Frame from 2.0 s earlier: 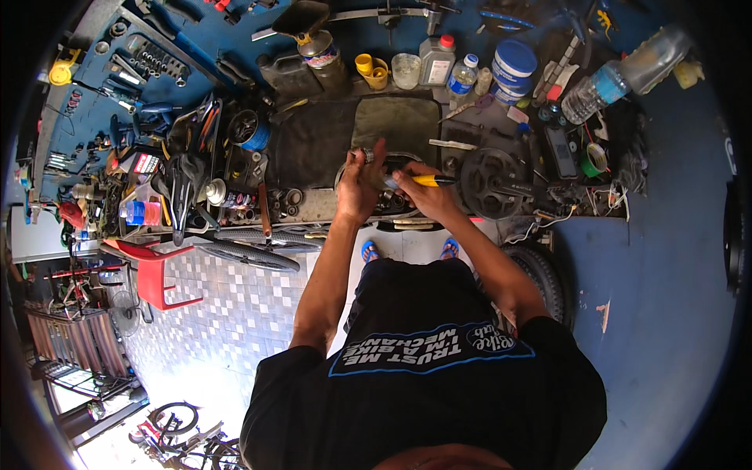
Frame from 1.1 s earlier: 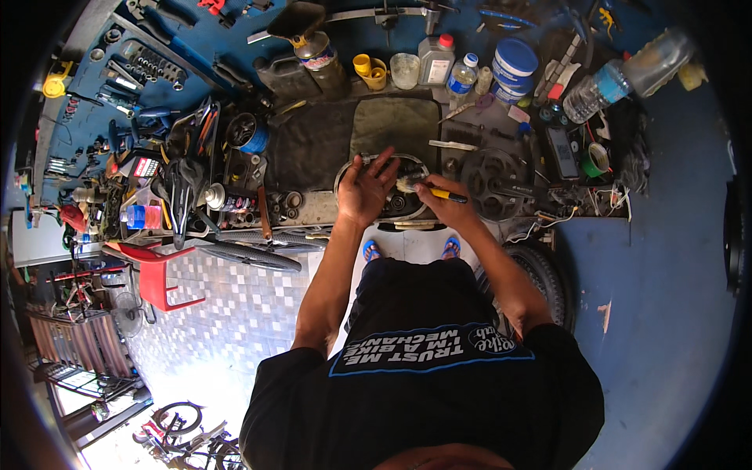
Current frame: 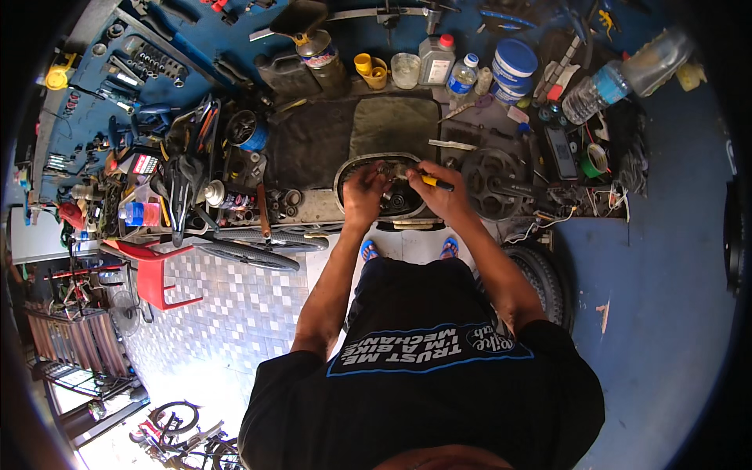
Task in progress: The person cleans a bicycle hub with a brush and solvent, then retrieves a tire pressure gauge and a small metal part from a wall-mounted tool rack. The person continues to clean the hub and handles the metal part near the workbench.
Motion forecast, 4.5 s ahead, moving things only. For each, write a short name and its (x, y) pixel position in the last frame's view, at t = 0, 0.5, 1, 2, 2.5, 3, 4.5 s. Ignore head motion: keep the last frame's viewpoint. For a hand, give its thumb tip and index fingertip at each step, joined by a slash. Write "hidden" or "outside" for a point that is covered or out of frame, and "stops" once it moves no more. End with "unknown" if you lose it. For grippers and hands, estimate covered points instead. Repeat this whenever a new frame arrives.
yellow-handled paint brush: (424, 179) (423, 188) (428, 179) (426, 173) (420, 201) (425, 174) (423, 203)
small round metal hub bearing: (383, 172) (382, 172) (390, 186) (384, 180) (384, 164) (386, 172) (389, 169)
left hand: (381, 176)/(380, 163) (377, 176)/(379, 161) (387, 187)/(390, 184) (374, 181)/(387, 165) (348, 155)/(385, 151) (330, 153)/(389, 150) (389, 171)/(386, 156)
right hand: (408, 174)/(415, 172) (407, 186)/(416, 183) (407, 176)/(408, 172) (408, 166)/(415, 170) (407, 204)/(410, 191) (401, 160)/(399, 171) (413, 207)/(418, 195)

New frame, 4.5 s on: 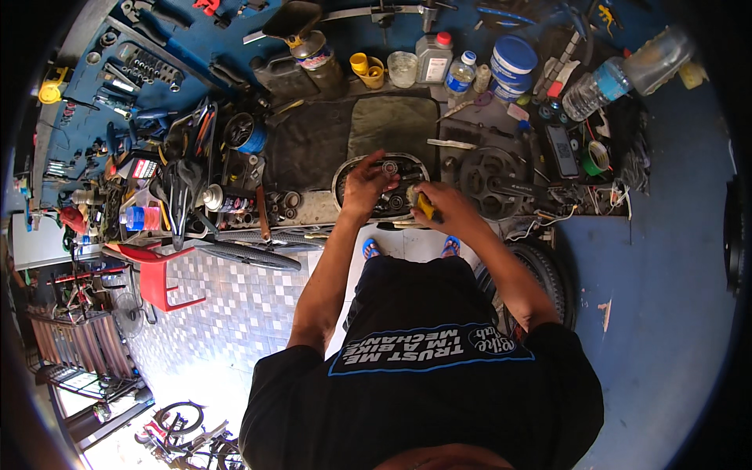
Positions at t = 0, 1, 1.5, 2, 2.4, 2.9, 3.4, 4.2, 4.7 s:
yellow-handled paint brush: (423, 203) (430, 178) (428, 185) (423, 204) (426, 176) (425, 180) (418, 201) (421, 188) (418, 196)
small round metal hub bearing: (389, 169) (386, 173) (385, 184) (391, 176) (386, 179) (382, 175) (386, 178) (383, 185) (384, 186)
left hand: (389, 171)/(386, 156) (383, 171)/(382, 157) (381, 174)/(381, 168) (382, 176)/(387, 165) (384, 184)/(383, 169) (382, 179)/(377, 164) (382, 177)/(387, 165) (376, 179)/(375, 172) (378, 180)/(380, 174)
right hand: (413, 208)/(418, 195) (409, 171)/(416, 176) (413, 188)/(416, 178) (413, 205)/(417, 196) (407, 177)/(413, 168) (403, 175)/(415, 177) (407, 207)/(413, 194) (405, 191)/(408, 181) (406, 200)/(407, 186)

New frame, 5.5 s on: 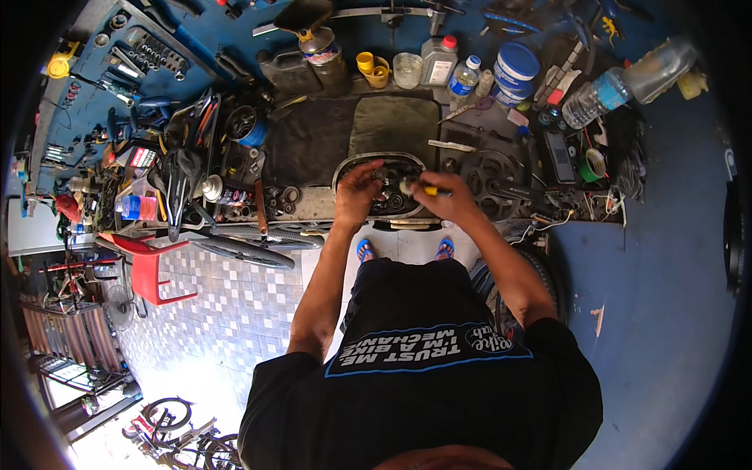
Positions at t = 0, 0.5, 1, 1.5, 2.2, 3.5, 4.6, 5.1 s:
right hand: (412, 191)/(416, 183) (397, 182)/(401, 178) (399, 184)/(409, 179) (406, 189)/(413, 182) (402, 170)/(413, 173) (405, 184)/(417, 184) (400, 195)/(407, 185) (406, 201)/(416, 188)

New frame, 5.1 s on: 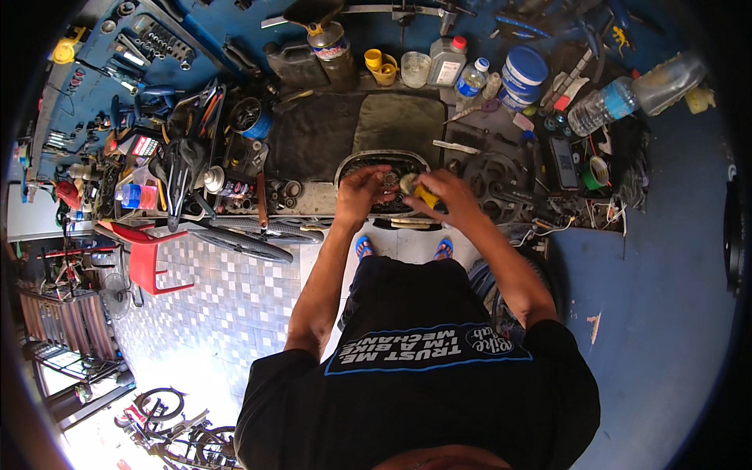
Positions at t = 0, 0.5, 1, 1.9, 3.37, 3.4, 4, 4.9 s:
right hand: (409, 200)/(420, 188) (405, 174)/(408, 175) (405, 176)/(415, 172) (410, 194)/(420, 187) (407, 191)/(410, 181) (405, 192)/(408, 182) (412, 191)/(413, 180) (411, 187)/(411, 177)

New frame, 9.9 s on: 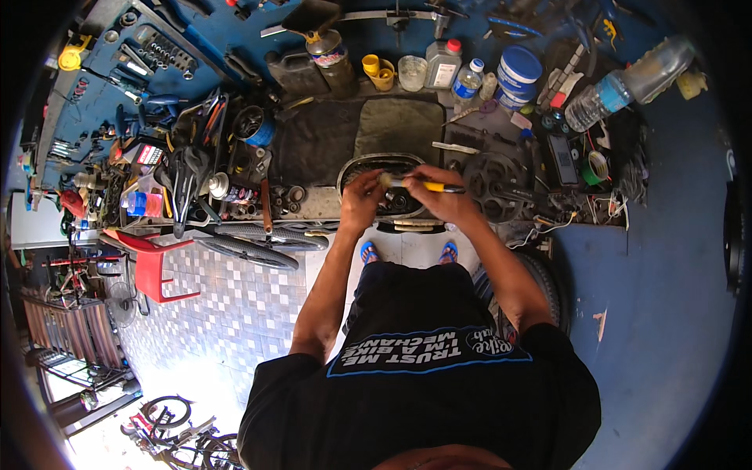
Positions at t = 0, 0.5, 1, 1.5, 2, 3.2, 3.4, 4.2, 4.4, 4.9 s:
yellow-handled paint brush: (424, 184) (424, 180) (461, 166) (454, 175) (432, 207) (428, 206) (428, 205) (432, 176) (423, 179) (427, 186)
small dark metal hub part: hidden hidden hidden hidden hidden (368, 176) (377, 174) (381, 169) stops
left hand: (383, 189)/(383, 171) (378, 184)/(375, 172) (406, 200)/(405, 194) (416, 201)/(414, 192) (398, 178)/(391, 175) (369, 170)/(368, 166) (377, 172)/(372, 169) (377, 176)/(375, 163) stops
right hand: (405, 187)/(409, 182) (406, 178)/(411, 175) (443, 157)/(445, 162) (438, 165)/(441, 171) (422, 211)/(426, 203) (419, 210)/(424, 203) (419, 209)/(425, 202) (412, 171)/(418, 171) (404, 172)/(414, 174) (411, 188)/(417, 181)

